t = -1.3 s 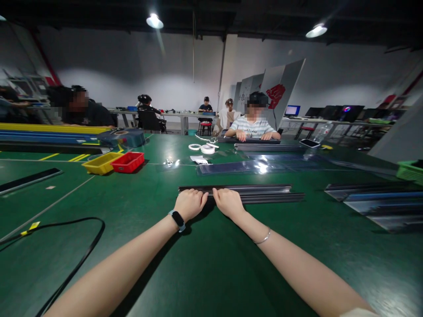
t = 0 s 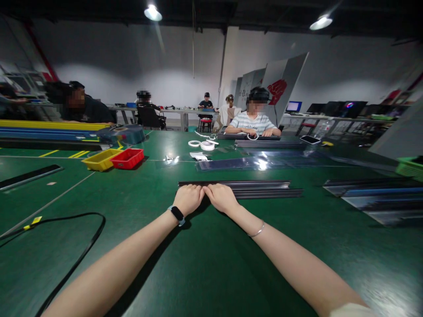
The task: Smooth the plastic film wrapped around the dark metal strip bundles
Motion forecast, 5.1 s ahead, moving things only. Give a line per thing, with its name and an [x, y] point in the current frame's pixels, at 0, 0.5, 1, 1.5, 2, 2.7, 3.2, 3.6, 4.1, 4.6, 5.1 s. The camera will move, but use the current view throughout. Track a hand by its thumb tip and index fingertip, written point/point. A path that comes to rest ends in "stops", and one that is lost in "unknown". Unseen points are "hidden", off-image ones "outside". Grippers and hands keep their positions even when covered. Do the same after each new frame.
left hand: [205, 190]/[200, 194] [207, 191]/[202, 194] [207, 191]/[202, 194] [208, 192]/[204, 194] [207, 193]/[203, 195] [207, 191]/[203, 195] [206, 191]/[204, 194] [207, 192]/[204, 195] [209, 193]/[208, 192] [210, 195]/[208, 194] [204, 188]/[199, 191]

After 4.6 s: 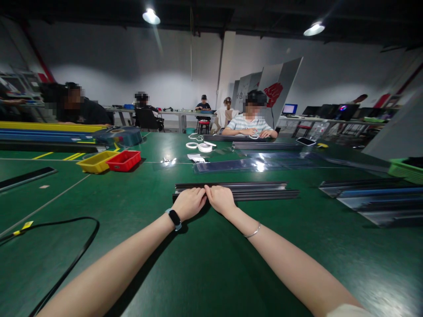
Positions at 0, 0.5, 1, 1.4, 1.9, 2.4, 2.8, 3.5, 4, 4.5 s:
left hand: [207, 197]/[205, 196] [201, 191]/[196, 194] [204, 195]/[200, 197] stops
right hand: [207, 188]/[212, 194] [210, 190]/[213, 196] [205, 200]/[211, 196] [204, 199]/[212, 196] [203, 200]/[212, 196] [206, 199]/[216, 195] stops

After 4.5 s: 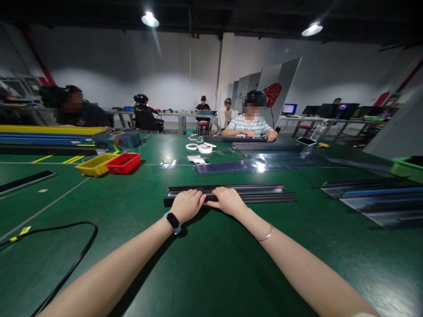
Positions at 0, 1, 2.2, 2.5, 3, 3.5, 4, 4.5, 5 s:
dark metal strip bundle: [229, 195] [229, 195] [231, 199] [232, 205] [231, 202] [229, 204] stops
left hand: [205, 198]/[200, 200] [205, 197]/[201, 199] [206, 200]/[197, 204] [206, 211]/[197, 213] [208, 208]/[200, 209] stops
right hand: [208, 203]/[215, 197] [204, 202]/[209, 197] [202, 206]/[212, 201] [206, 216]/[213, 209] [207, 212]/[213, 208] [207, 214]/[212, 208] [211, 204]/[211, 206] [214, 199]/[216, 201] [214, 199]/[217, 201]

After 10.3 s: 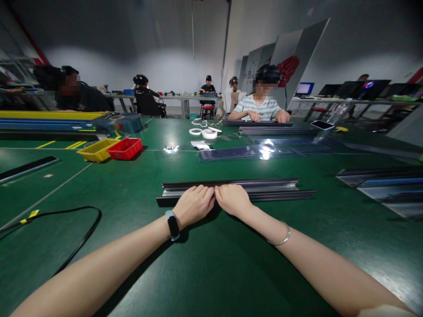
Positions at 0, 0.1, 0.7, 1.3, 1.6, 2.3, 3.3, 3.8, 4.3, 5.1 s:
right hand: [216, 189]/[220, 195] [216, 189]/[220, 195] [216, 187]/[223, 193] [217, 188]/[218, 186] [215, 188]/[220, 191] [219, 187]/[223, 190] [217, 187]/[227, 193] [220, 189]/[220, 185] [220, 199]/[230, 197] [222, 205]/[230, 200]

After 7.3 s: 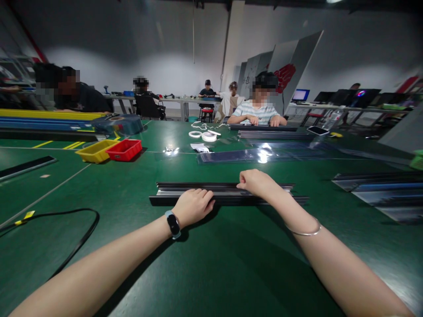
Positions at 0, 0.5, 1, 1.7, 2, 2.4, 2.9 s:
left hand: [214, 202]/[210, 200] [214, 202]/[211, 200] [214, 202]/[211, 199] [214, 202]/[211, 199] [214, 202]/[211, 200] [224, 189]/[220, 181] [224, 190]/[222, 186]
right hand: [240, 187]/[243, 185] [237, 192]/[241, 195] [235, 187]/[244, 184] [236, 194]/[243, 189] [236, 193]/[242, 189] [233, 186]/[236, 182] [230, 192]/[233, 187]

